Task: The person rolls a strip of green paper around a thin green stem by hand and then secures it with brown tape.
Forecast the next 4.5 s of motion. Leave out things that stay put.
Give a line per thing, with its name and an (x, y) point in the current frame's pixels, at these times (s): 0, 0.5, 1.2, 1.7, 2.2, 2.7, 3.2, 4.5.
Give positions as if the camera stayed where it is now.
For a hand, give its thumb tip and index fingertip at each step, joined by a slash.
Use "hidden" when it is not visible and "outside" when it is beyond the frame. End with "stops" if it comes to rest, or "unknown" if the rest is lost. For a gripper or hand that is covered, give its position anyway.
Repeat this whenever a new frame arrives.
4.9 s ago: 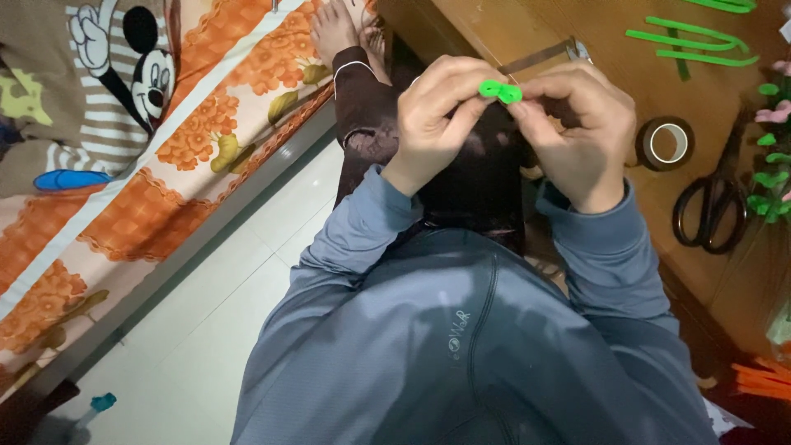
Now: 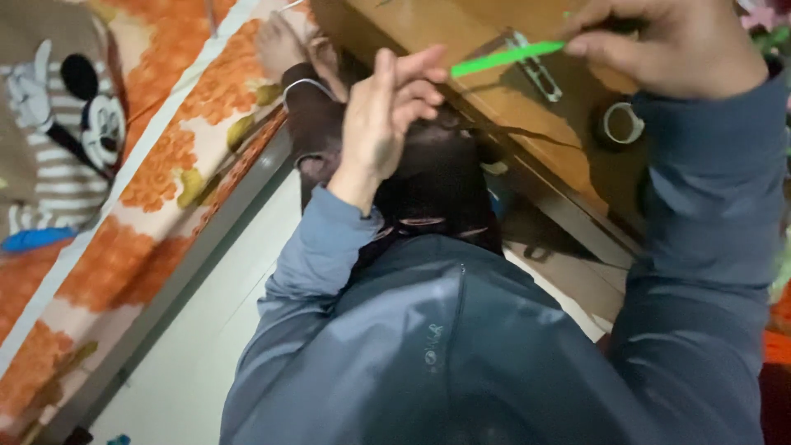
green pipe cleaner strip: hidden (444, 106) (473, 57) (444, 76) (410, 77) (421, 131) (443, 131) (453, 118)
left hand: (390, 59)/(437, 53) (434, 88)/(459, 110) (438, 103)/(443, 92) (428, 97)/(444, 117) (433, 98)/(450, 108) (433, 101)/(454, 122) (452, 131)/(449, 126) (441, 118)/(445, 116)

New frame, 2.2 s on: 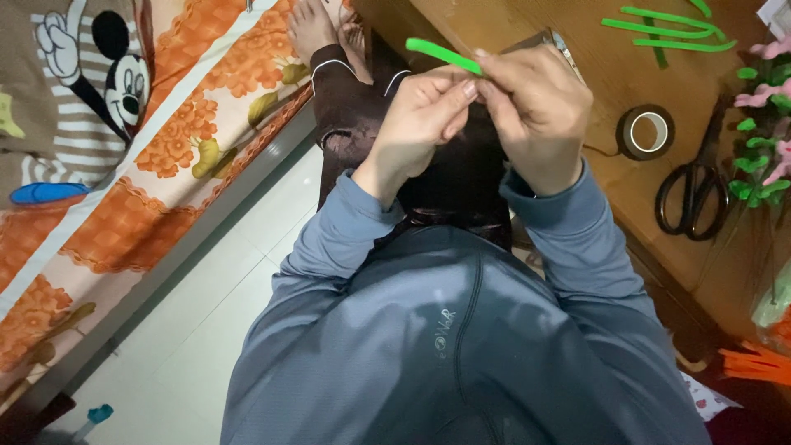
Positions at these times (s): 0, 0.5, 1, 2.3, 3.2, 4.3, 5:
green pipe cleaner strip: (455, 58) (459, 113) (480, 116) (494, 101) (472, 111) (466, 74) (484, 55)
left hand: (473, 83)/(488, 95) (477, 84)/(491, 109) (489, 116)/(485, 112) (484, 100)/(486, 99) (482, 102)/(483, 107) (453, 65)/(454, 60) (464, 71)/(461, 74)
right hand: (483, 73)/(479, 54) (503, 87)/(476, 78) (495, 92)/(499, 87) (500, 95)/(507, 90) (489, 97)/(496, 89) (462, 95)/(470, 76) (483, 55)/(520, 33)

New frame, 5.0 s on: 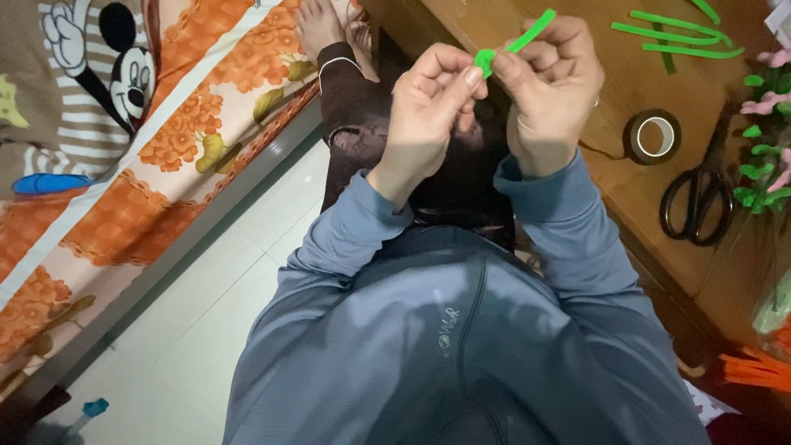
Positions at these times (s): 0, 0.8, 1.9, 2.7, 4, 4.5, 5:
green pipe cleaner strip: (494, 56) (486, 75) (489, 78) (493, 83) (501, 88) (499, 89) (509, 98)
left hand: (475, 71)/(472, 74) (475, 74)/(472, 79) (486, 96)/(486, 90) (491, 99)/(486, 91) (494, 105)/(491, 100) (494, 109)/(491, 109) (487, 102)/(496, 94)
right hand: (494, 55)/(531, 35) (497, 73)/(491, 75) (490, 89)/(489, 81) (504, 81)/(514, 84) (500, 97)/(514, 88) (499, 89)/(505, 92) (506, 93)/(511, 104)

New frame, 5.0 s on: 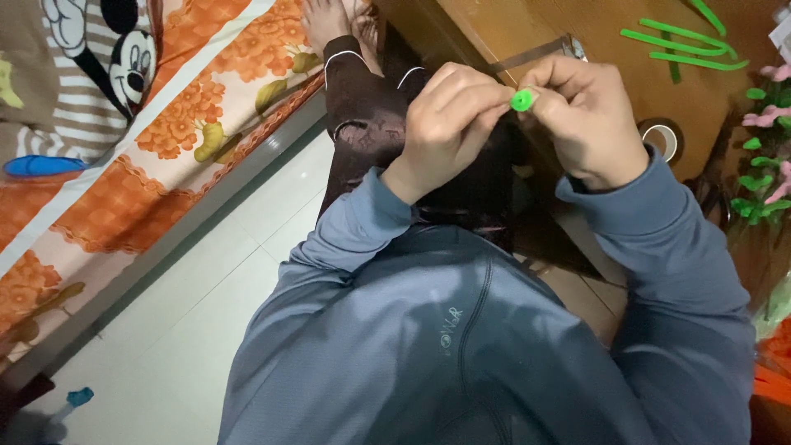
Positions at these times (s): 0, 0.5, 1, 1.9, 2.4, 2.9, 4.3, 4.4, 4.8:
green pipe cleaner strip: (523, 99) (510, 85) (513, 86) (510, 95) (503, 90) (511, 97) (509, 98) (509, 97) (504, 94)
right hand: (518, 94)/(523, 105) (522, 89)/(526, 75) (517, 90)/(529, 85) (523, 83)/(528, 88) (524, 100)/(529, 87) (528, 94)/(530, 100) (508, 105)/(517, 88) (511, 108)/(521, 92) (508, 102)/(513, 89)

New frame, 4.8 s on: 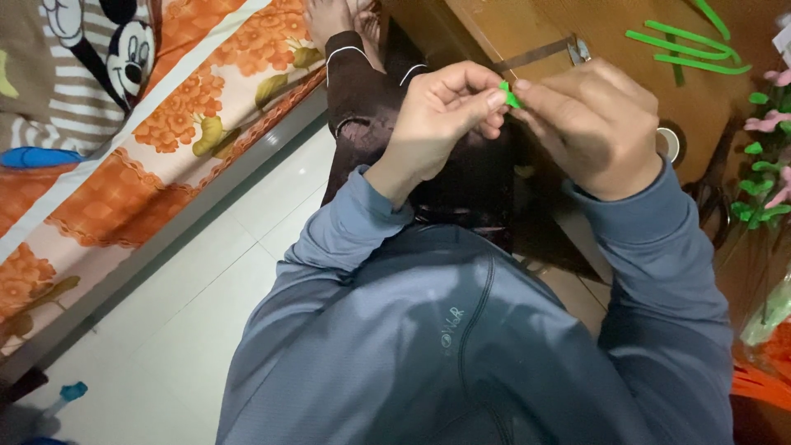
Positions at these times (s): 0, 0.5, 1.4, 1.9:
green pipe cleaner strip: (509, 95) (517, 116) (526, 134) (521, 130)
left hand: (503, 98)/(503, 96) (503, 119)/(514, 110) (522, 138)/(519, 135) (505, 124)/(496, 132)
right hand: (513, 103)/(519, 90) (515, 117)/(527, 113) (531, 138)/(533, 128) (526, 132)/(528, 130)

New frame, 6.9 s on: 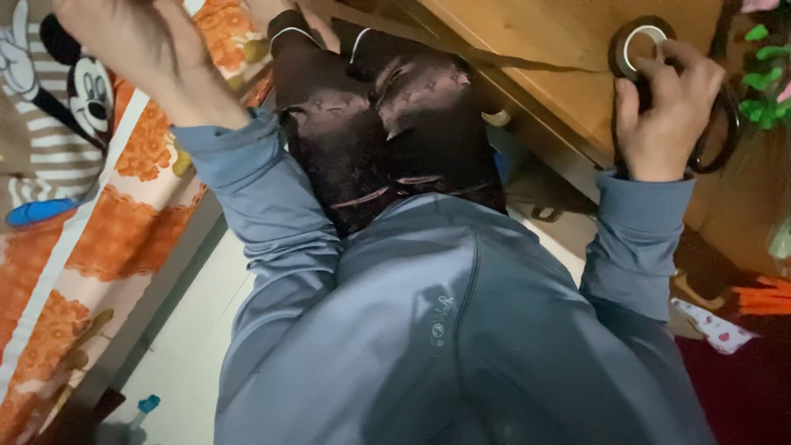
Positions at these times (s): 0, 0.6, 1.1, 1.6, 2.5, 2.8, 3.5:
green pipe cleaner strip: hidden hidden outside (372, 45) (333, 46) (381, 52) (398, 2)
roll of brown tape: (643, 48) (608, 59) stops
right hand: (623, 73)/(639, 59) (588, 44)/(598, 14) outside (405, 3)/(417, 8) (387, 54)/outside outside (405, 9)/outside

